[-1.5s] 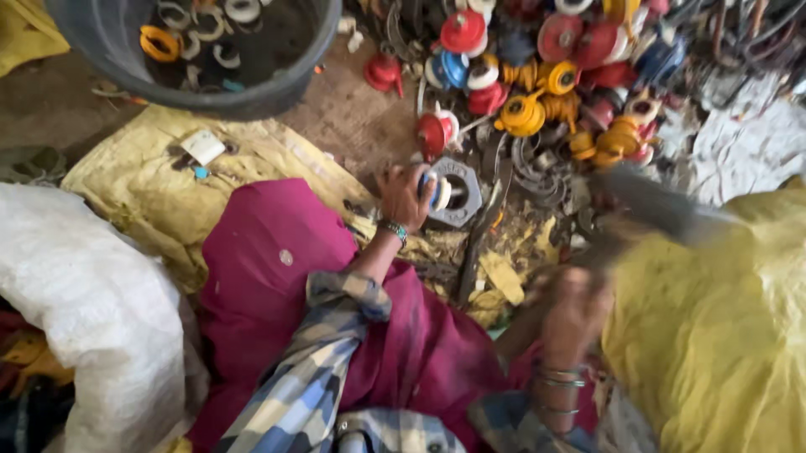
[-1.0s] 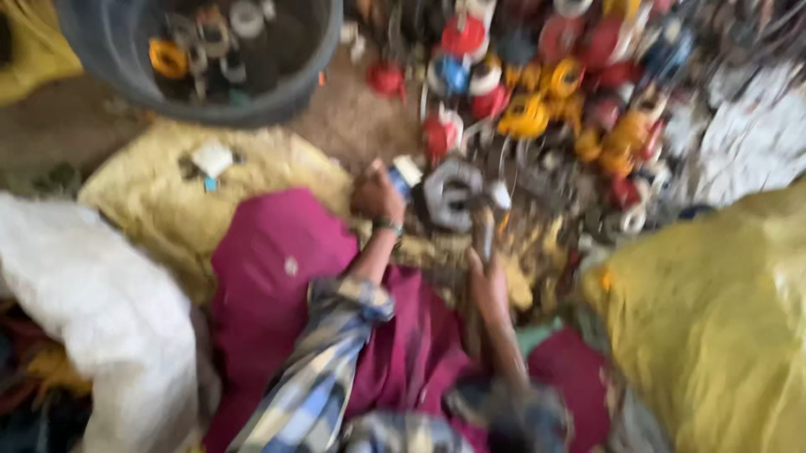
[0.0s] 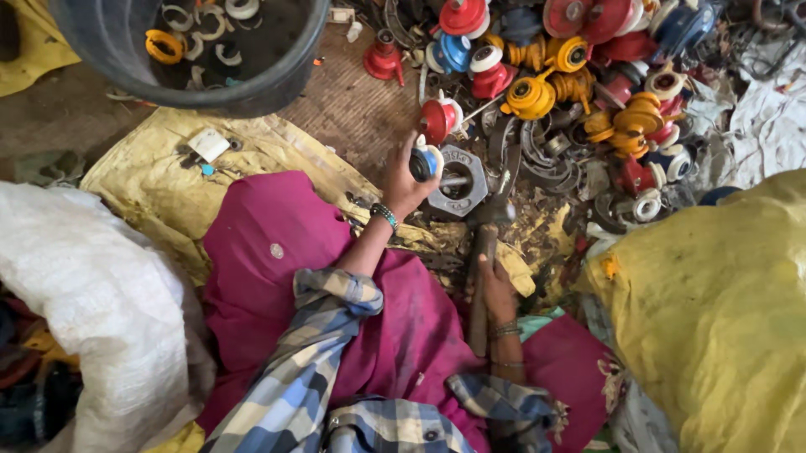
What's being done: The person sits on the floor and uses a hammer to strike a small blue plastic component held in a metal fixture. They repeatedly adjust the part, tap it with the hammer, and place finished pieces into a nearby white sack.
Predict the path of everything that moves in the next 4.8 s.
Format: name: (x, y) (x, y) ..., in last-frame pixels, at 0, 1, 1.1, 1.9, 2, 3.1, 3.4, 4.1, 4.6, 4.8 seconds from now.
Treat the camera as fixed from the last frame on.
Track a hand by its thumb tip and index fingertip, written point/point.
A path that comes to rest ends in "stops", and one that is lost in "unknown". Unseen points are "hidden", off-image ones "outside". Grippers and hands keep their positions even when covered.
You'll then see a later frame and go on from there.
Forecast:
hammer with wooden handle: (486, 245) (488, 248) (487, 247) (499, 219) (536, 218) (482, 214) (547, 208) (624, 208) (567, 233) (491, 240)
blue and white plastic component: (426, 162) (426, 183) (428, 183) (431, 179) (434, 183) (435, 183) (438, 181) (429, 179) (433, 183) (422, 183)
left hand: (444, 162)/(414, 113) (441, 209)/(415, 149) (438, 208)/(416, 150) (434, 194)/(416, 150) (432, 207)/(419, 152) (434, 208)/(421, 153) (440, 209)/(422, 148) (432, 192)/(409, 140) (447, 158)/(408, 158) (417, 138)/(407, 161)
right hand: (484, 255)/(477, 261) (475, 255)/(476, 258) (475, 257)/(478, 259) (482, 242)/(505, 225) (511, 249)/(526, 240) (475, 229)/(498, 214) (511, 244)/(532, 235) (575, 233)/(587, 236) (527, 252)/(542, 245) (483, 255)/(483, 254)

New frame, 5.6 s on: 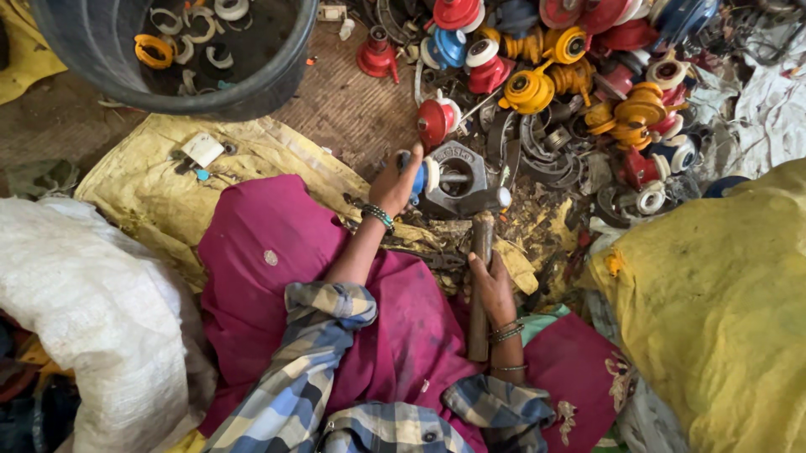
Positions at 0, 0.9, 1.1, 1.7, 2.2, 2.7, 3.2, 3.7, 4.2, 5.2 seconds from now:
hammer with wooden handle: (482, 242) (483, 242) (483, 242) (474, 218) (675, 253) (604, 217) (494, 223) (604, 233) (535, 236) (522, 250)
blue and white plastic component: (421, 175) (430, 178) (431, 180) (439, 182) (435, 179) (440, 182) (439, 181) (436, 181) (410, 133) (408, 125)
left hand: (421, 143)/(408, 147) (435, 138)/(429, 120) (424, 129)/(433, 128) (434, 151)/(435, 139) (430, 149)/(432, 137) (436, 158)/(437, 151) (430, 155)/(433, 149) (425, 153)/(426, 150) (403, 141)/(394, 137) (401, 117)/(407, 125)
right hand: (472, 255)/(474, 257) (474, 260)/(481, 254) (469, 257)/(480, 256) (478, 235)/(501, 218) (586, 267)/(604, 244) (559, 249)/(583, 233) (483, 235)/(503, 222) (521, 248)/(533, 226) (528, 254)/(522, 260) (510, 254)/(540, 242)

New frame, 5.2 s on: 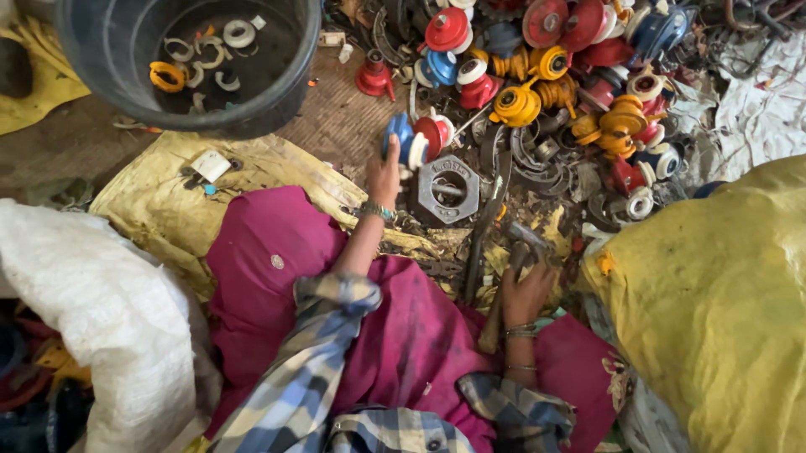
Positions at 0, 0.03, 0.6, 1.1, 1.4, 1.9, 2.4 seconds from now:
blue and white plastic component: (404, 141) (407, 144) (476, 247) (467, 255) (462, 255) (471, 257) (420, 190)
left hand: (398, 133)/(403, 141) (394, 135)/(405, 146) (473, 256)/(463, 219) (476, 252)/(478, 220) (470, 238)/(469, 221) (484, 264)/(483, 222) (421, 177)/(416, 166)
right hand: (507, 263)/(535, 250) (507, 261)/(535, 246) (475, 267)/(479, 245) (460, 279)/(472, 249) (453, 278)/(469, 248) (487, 265)/(473, 257) (501, 267)/(518, 255)

